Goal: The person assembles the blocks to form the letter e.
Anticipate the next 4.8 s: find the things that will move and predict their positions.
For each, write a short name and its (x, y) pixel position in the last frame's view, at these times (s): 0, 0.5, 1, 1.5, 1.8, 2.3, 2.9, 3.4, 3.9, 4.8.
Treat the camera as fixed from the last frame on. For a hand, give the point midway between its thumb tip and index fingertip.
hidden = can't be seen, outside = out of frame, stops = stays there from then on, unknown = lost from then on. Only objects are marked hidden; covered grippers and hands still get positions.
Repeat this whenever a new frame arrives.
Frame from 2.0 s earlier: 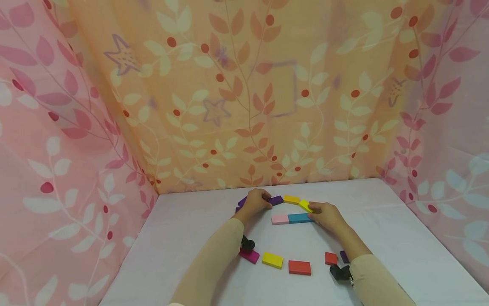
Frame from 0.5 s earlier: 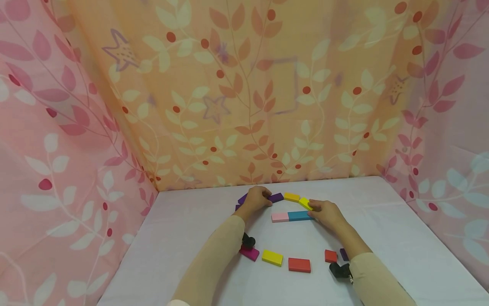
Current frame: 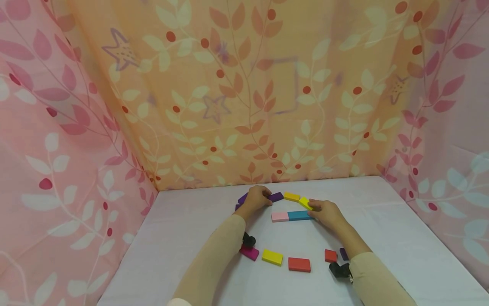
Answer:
left hand: (272, 199) (271, 199) (271, 199) (271, 199) (270, 198) (257, 191) (241, 197) stops

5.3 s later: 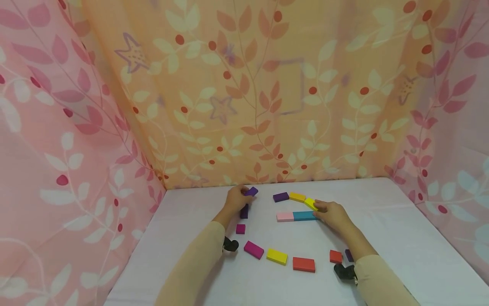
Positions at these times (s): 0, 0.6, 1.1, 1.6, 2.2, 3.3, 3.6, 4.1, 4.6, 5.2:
violet rectangular block: (251, 192) (256, 196) (263, 199) (266, 200) (268, 203) stops
left hand: (250, 195) (255, 197) (262, 201) (265, 204) stops

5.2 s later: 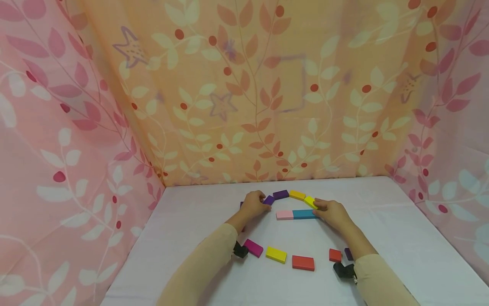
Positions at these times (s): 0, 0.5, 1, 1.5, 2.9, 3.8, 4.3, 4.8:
dark purple rectangular block: (241, 205) (241, 205) (241, 205) (241, 205) (243, 209) (246, 211) (253, 213) (259, 217)
left hand: (267, 204) (263, 199) (253, 199) (244, 202) (242, 209) (245, 210) (252, 213) (258, 216)

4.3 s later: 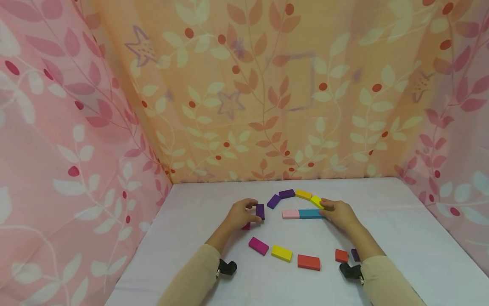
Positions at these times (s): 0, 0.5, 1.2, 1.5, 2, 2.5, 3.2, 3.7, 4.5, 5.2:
dark purple rectangular block: (260, 212) (265, 215) (269, 216) stops
left hand: (259, 211) (264, 214) (269, 216) (269, 216) (271, 215) (270, 215) (270, 216) (270, 215) (270, 215) (261, 206)

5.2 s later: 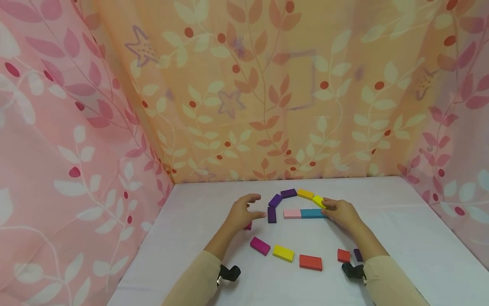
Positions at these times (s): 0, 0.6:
left hand: (262, 206) (247, 214)

